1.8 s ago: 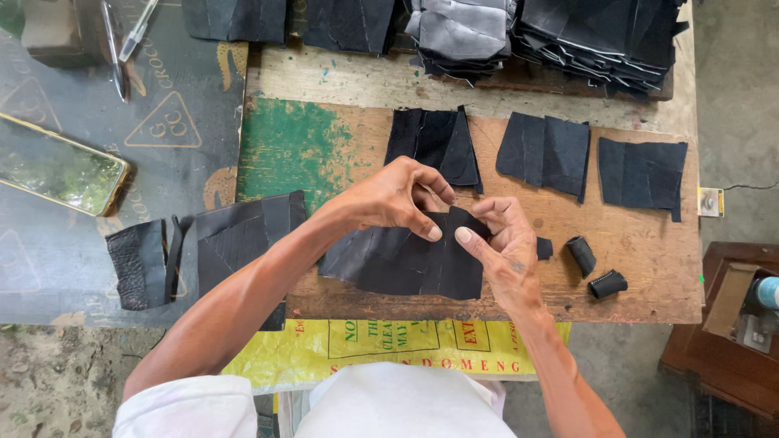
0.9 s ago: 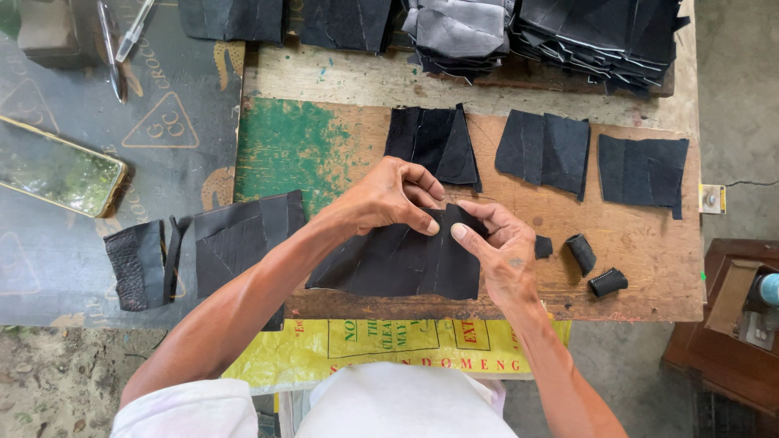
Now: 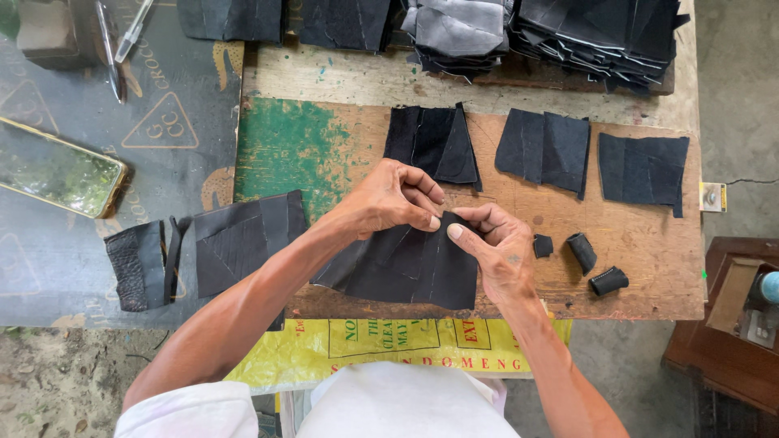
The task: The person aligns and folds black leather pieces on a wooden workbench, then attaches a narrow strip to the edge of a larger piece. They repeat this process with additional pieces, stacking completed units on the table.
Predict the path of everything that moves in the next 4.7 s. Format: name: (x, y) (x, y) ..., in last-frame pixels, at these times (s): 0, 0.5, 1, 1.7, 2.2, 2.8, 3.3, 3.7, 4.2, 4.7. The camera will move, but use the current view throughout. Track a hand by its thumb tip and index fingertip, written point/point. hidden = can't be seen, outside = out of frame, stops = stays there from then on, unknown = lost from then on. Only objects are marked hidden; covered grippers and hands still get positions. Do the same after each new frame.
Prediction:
long black patchwork leather panel: (400, 264) (405, 260) (406, 248) (431, 236) (424, 218) (430, 217) (418, 217) (427, 218) (427, 218) (409, 227)
small black leather scrap: (543, 246) (543, 246) (543, 246) (543, 246) (543, 246) (543, 246) (543, 246) (543, 253) (497, 247) (448, 240)
small stack of dark patchwork leather pieces: (432, 145) (432, 145) (432, 145) (432, 145) (428, 117) stops
left hand: (432, 224)/(438, 202) (441, 224)/(444, 209) (447, 219)/(446, 177) (418, 221)/(412, 178) (379, 239)/(349, 206) (366, 231)/(362, 205) (357, 234)/(354, 207) (367, 244)/(362, 220) (434, 274)/(433, 274) (441, 253)/(421, 264)
right hand: (453, 231)/(455, 215) (456, 229)/(461, 210) (455, 234)/(478, 191) (496, 217)/(506, 173) (454, 157)/(476, 120) (393, 236)/(395, 201) (464, 236)/(469, 226) (544, 259)/(544, 243) (469, 258)/(474, 239) (466, 250)/(470, 237)

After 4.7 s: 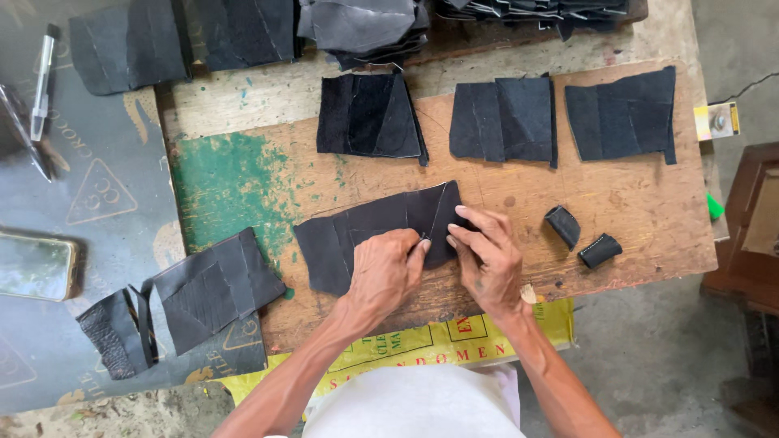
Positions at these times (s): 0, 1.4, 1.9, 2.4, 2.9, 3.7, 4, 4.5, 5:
small black leather scrap: (422, 237) (420, 216) (421, 239) (419, 246) (416, 254) hidden hidden hidden hidden
left hand: (425, 246)/(407, 261) (420, 217)/(422, 217) (420, 243)/(409, 249) (422, 235)/(408, 245) (417, 249)/(405, 256) (427, 213)/(415, 223) (427, 214)/(413, 221) (431, 204)/(417, 210) (429, 214)/(415, 221)
right hand: (451, 237)/(451, 225) (453, 237)/(457, 228) (443, 244)/(441, 233) (442, 241)/(442, 230) (438, 244)/(440, 236) stops

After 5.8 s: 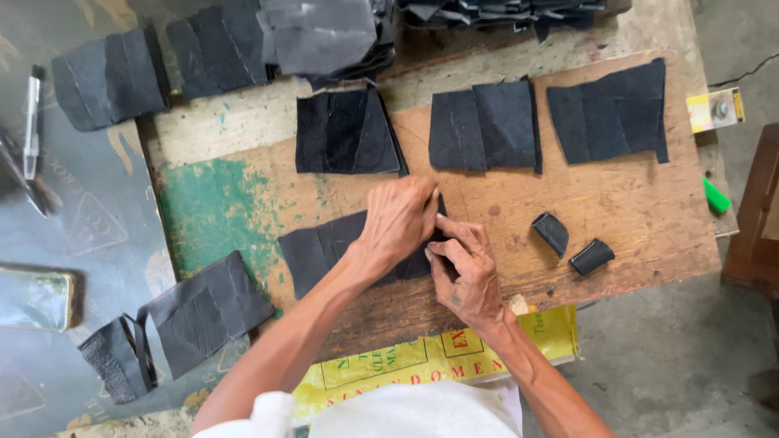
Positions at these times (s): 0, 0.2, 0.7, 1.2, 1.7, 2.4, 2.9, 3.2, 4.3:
long black patchwork leather panel: (362, 243) (362, 244) (364, 240) (368, 238) (373, 247) (381, 237) (378, 237) stops
small black leather scrap: hidden hidden hidden hidden (331, 296) hidden hidden hidden (335, 273)
left hand: (428, 205)/(415, 212) (426, 204)/(412, 214) (419, 234)/(405, 243) (410, 255)/(397, 260) (330, 297)/(322, 305) (376, 258)/(365, 267) (373, 254)/(362, 265) (377, 252)/(364, 261) (333, 288)/(321, 295)
right hand: (431, 253)/(434, 243) (431, 254)/(433, 245) (433, 251)/(434, 244) (440, 244)/(440, 225) (393, 306)/(369, 277) (400, 247)/(398, 241) (396, 244)/(396, 239) (398, 243)/(398, 238) (380, 315)/(362, 269)

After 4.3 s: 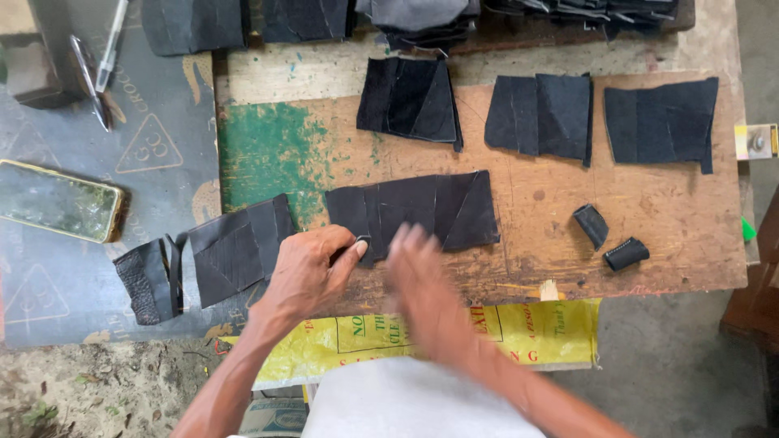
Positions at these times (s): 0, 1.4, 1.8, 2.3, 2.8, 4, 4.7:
long black patchwork leather panel: (413, 214) (402, 215) (402, 215) (399, 217) (406, 214) (403, 220) (425, 231)
small black leather scrap: (362, 245) hidden hidden hidden hidden hidden (393, 243)
left hand: (357, 258)/(344, 264) (431, 215)/(419, 224) (428, 197)/(416, 210) (443, 228)/(429, 234) (417, 259)/(414, 261) (468, 147)/(458, 153) (393, 248)/(381, 255)
right hand: (404, 288)/(396, 238) (452, 217)/(450, 210) (451, 218)/(449, 210) (477, 213)/(480, 173) (485, 205)/(484, 161) (476, 225)/(474, 217) (457, 232)/(463, 201)

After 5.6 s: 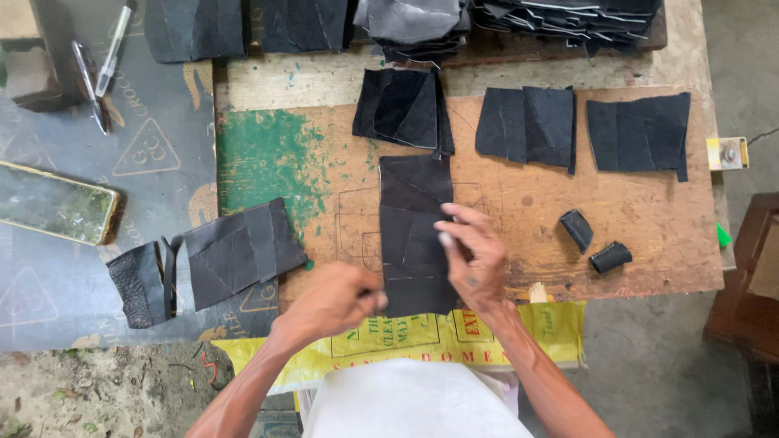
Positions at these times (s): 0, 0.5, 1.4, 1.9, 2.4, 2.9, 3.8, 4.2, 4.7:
long black patchwork leather panel: (416, 236) (433, 244) (434, 243) (432, 245) (427, 246) (427, 247) (426, 245) (432, 243) (430, 239)
small black leather scrap: (407, 220) (421, 200) hidden hidden hidden hidden hidden hidden hidden
left hand: (382, 291)/(372, 293) (415, 202)/(416, 196) (400, 208)/(389, 221) (399, 213)/(385, 225) (399, 216)/(388, 227) (395, 213)/(382, 225) (399, 213)/(386, 226) (396, 220)/(382, 233) (395, 251)/(381, 259)
right hand: (441, 237)/(437, 228) (431, 295)/(423, 277) (415, 235)/(414, 227) (415, 238)/(414, 229) (415, 239)/(414, 229) (414, 239)/(413, 229) (415, 238)/(413, 227) (418, 235)/(415, 226) (420, 230)/(417, 221)

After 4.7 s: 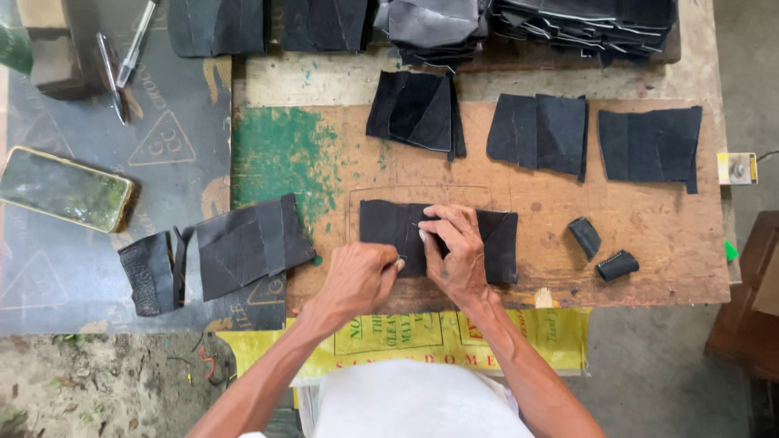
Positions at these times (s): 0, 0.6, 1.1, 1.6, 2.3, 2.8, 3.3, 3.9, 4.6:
small black leather scrap: hidden hidden hidden hidden (394, 266) (392, 250) (370, 203) (343, 144) (339, 155)
left hand: (401, 253)/(387, 259) (409, 217)/(393, 228) (399, 255)/(384, 269) (395, 253)/(382, 269) (392, 275)/(381, 285) (398, 241)/(381, 253) (405, 198)/(389, 213) (346, 136)/(335, 147) (393, 235)/(391, 218)
right hand: (427, 232)/(425, 223) (430, 231)/(428, 201) (417, 238)/(417, 228) (417, 238)/(416, 230) (416, 236)/(415, 227) (413, 244)/(410, 235) (413, 249)/(413, 239) (400, 316)/(388, 308) (505, 260)/(521, 233)

